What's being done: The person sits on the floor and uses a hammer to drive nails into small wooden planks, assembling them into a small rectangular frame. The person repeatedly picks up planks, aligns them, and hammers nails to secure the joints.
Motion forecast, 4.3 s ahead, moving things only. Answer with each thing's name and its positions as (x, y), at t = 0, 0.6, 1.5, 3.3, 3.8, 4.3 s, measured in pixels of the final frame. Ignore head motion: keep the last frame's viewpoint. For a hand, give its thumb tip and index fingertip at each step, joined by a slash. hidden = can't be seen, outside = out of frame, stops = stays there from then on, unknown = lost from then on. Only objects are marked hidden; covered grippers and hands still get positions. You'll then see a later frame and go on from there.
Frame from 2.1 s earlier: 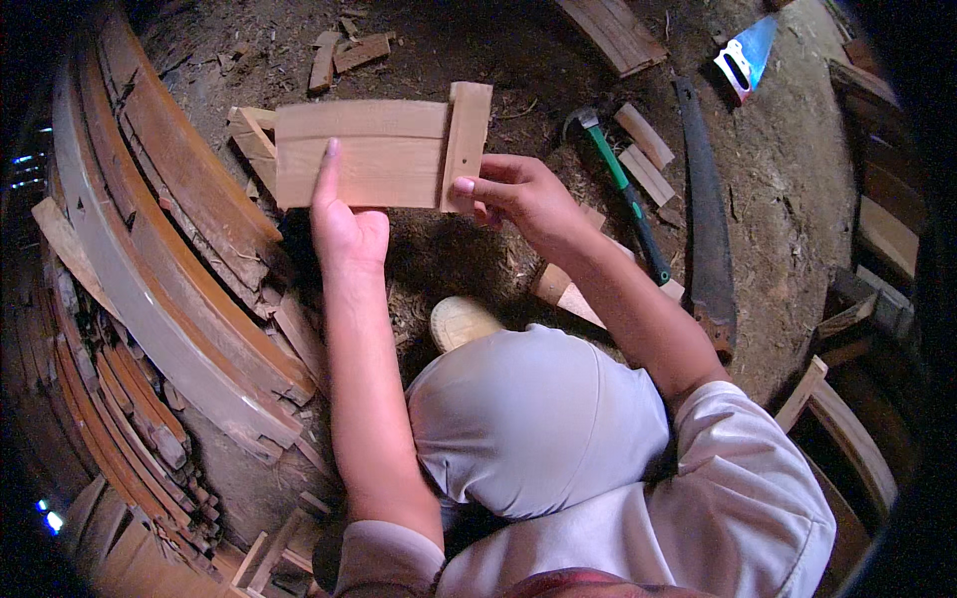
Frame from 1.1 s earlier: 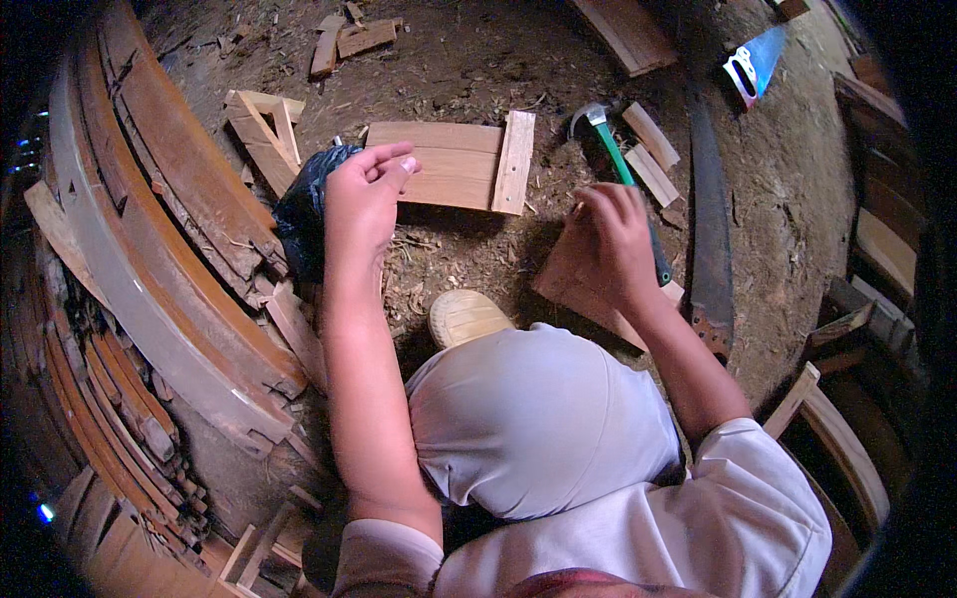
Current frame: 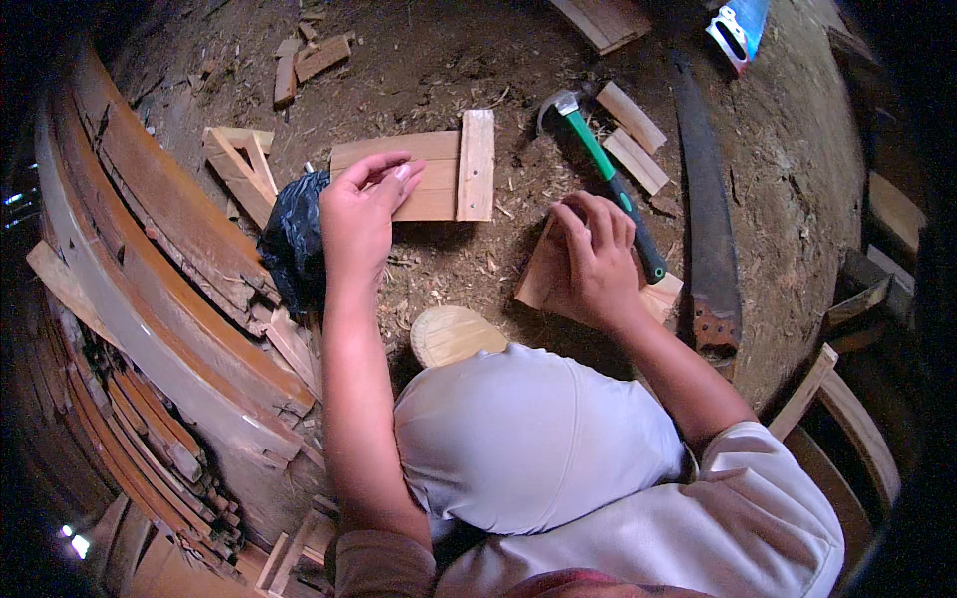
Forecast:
green-handled claw hammer: (601, 161) (601, 161) (601, 161) (604, 155) (617, 123) (576, 155)
small metal nail: (423, 164) (474, 144) (472, 145) (477, 143) (483, 137) (484, 136)
left hand: (406, 168)/(407, 157) (467, 135)/(465, 129) (471, 133)/(467, 129) (472, 139)/(469, 135) stops
right hand: (568, 255)/(560, 203) (564, 262)/(557, 208) (562, 270)/(558, 205) (639, 226)/(642, 189) (652, 223)/(647, 180) (632, 232)/(626, 194)

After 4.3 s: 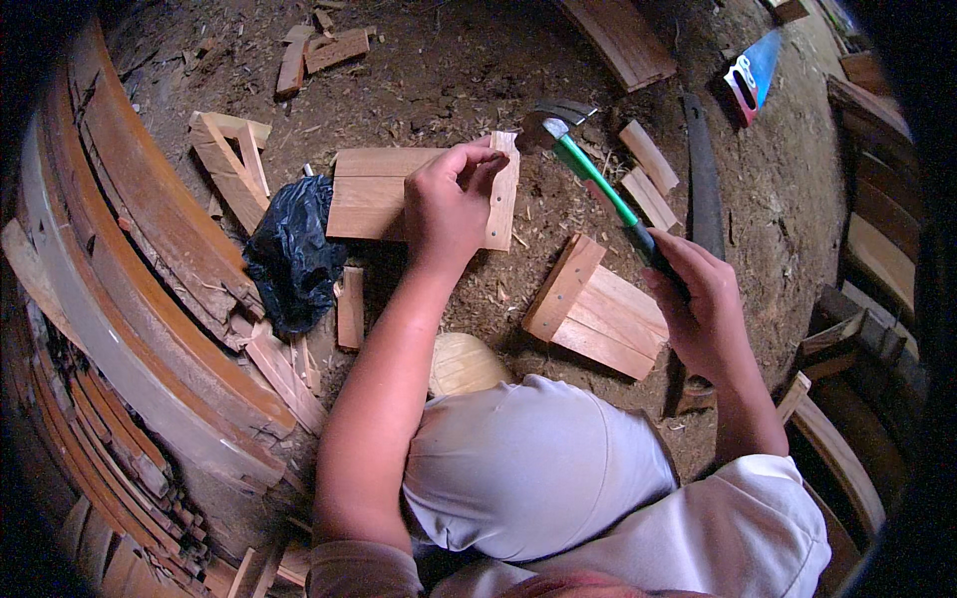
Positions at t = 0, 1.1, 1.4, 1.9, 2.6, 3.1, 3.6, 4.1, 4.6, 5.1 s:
wooden plank panel with nailed crosspiece: (423, 193) (423, 193) (423, 193) (423, 193) (423, 193) (423, 193) (423, 193) (423, 193) (430, 195) (428, 216)
green-handled claw hammer: (610, 194) (596, 195) (597, 194) (628, 171) (643, 171) (583, 205) (660, 206) (588, 220) (609, 263) (583, 237)
left hand: (494, 163)/(495, 153) (498, 161)/(495, 153) (502, 161)/(498, 152) (503, 162)/(500, 151) (504, 166)/(502, 156) (505, 169)/(504, 158) (509, 168)/(504, 162) (506, 172)/(503, 166) (486, 250)/(457, 132) (493, 269)/(467, 162)
right hand: (650, 273)/(649, 237) (649, 270)/(641, 223) (646, 271)/(639, 226) (658, 277)/(656, 232) (656, 282)/(656, 238) (636, 298)/(635, 251) (653, 298)/(657, 253) (634, 300)/(634, 257) (625, 307)/(604, 304) (604, 291)/(585, 286)

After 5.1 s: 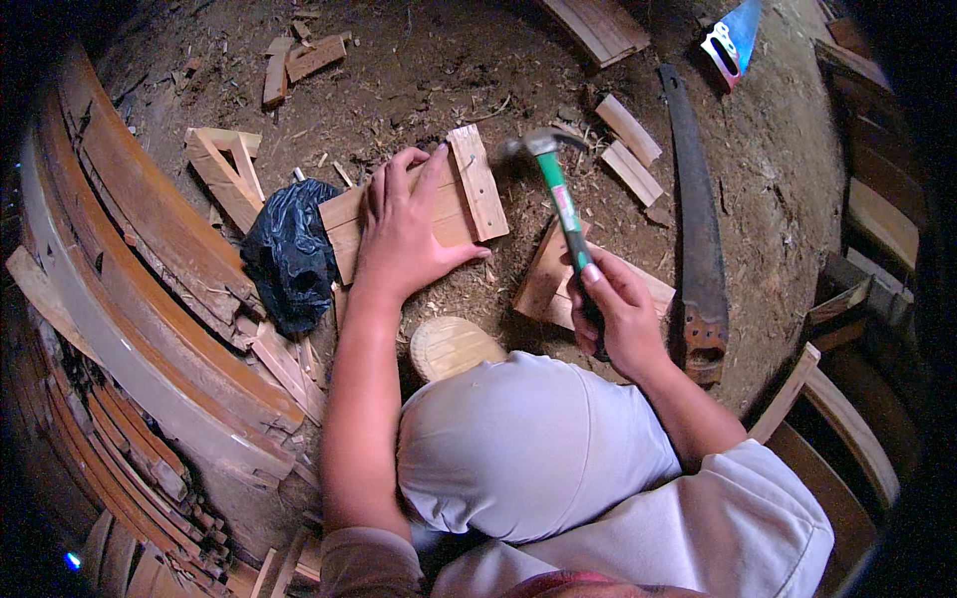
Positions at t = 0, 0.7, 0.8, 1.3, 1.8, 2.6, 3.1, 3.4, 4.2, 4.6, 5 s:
green-handled claw hammer: (567, 214) (580, 214) (564, 221) (546, 233) (554, 228) (476, 259) (502, 221) (498, 220) (571, 183) (641, 171) (667, 177)
left hand: (482, 252)/(445, 151) (476, 246)/(445, 150) (471, 245)/(445, 150) (461, 254)/(388, 152) (454, 250)/(399, 164) (459, 247)/(397, 168) (479, 242)/(425, 156) (474, 240)/(436, 153) (467, 242)/(433, 150) (446, 263)/(399, 162) (437, 253)/(398, 165)
right hand: (591, 265)/(573, 262) (588, 267)/(569, 261) (584, 269)/(566, 264) (582, 272)/(564, 266) (582, 271)/(565, 265) (611, 273)/(606, 235) (586, 232)/(572, 224) (588, 232)/(573, 223) (602, 222)/(597, 201) (602, 239)/(610, 212) (596, 240)/(608, 210)

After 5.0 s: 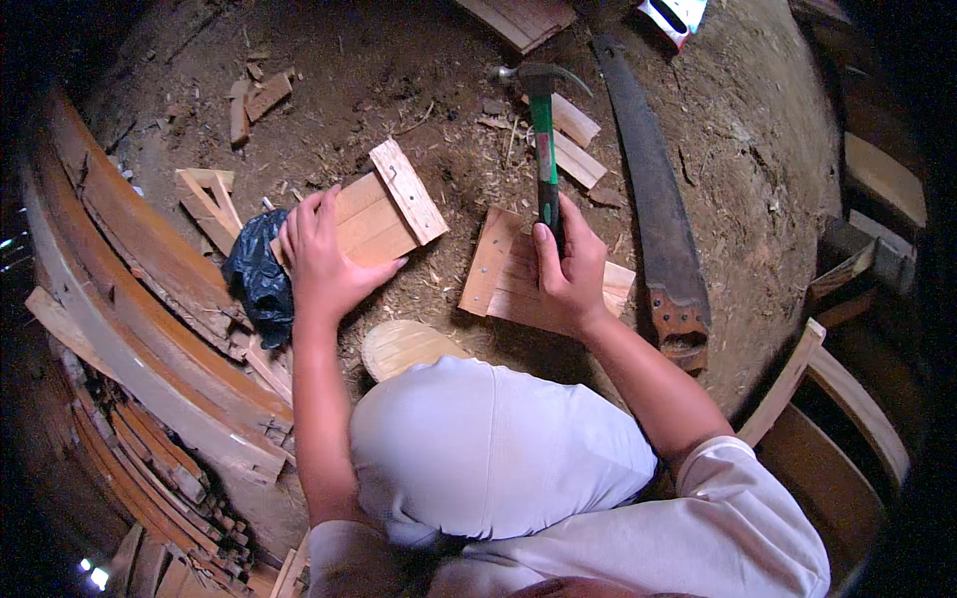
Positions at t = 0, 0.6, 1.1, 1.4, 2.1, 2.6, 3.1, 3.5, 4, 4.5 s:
wooden plank panel with nailed crosspiece: (363, 221) (176, 378) (223, 492) (214, 518) (210, 495) (227, 474) (231, 480) (223, 489) (233, 499) (233, 496)
green-handled claw hammer: (546, 157) (531, 207) (506, 268) (446, 257) stops
left hand: (389, 261)/(340, 187) (136, 445)/(181, 309) (246, 507)/(223, 477) (246, 536)/(213, 508) (233, 518)/(218, 500) (247, 492)/(237, 477) (257, 501)/(242, 478) (246, 511)/(227, 490) (231, 520)/(214, 501) (241, 515)/(225, 502)
right hand: (541, 231)/(552, 198) (543, 206)/(551, 176) (557, 164)/(572, 143) (554, 137)/(576, 128) (220, 502)/(211, 474) (235, 486)/(232, 462) (239, 491)/(235, 468) (236, 497)/(229, 473) (249, 501)/(236, 472) (251, 504)/(240, 477)

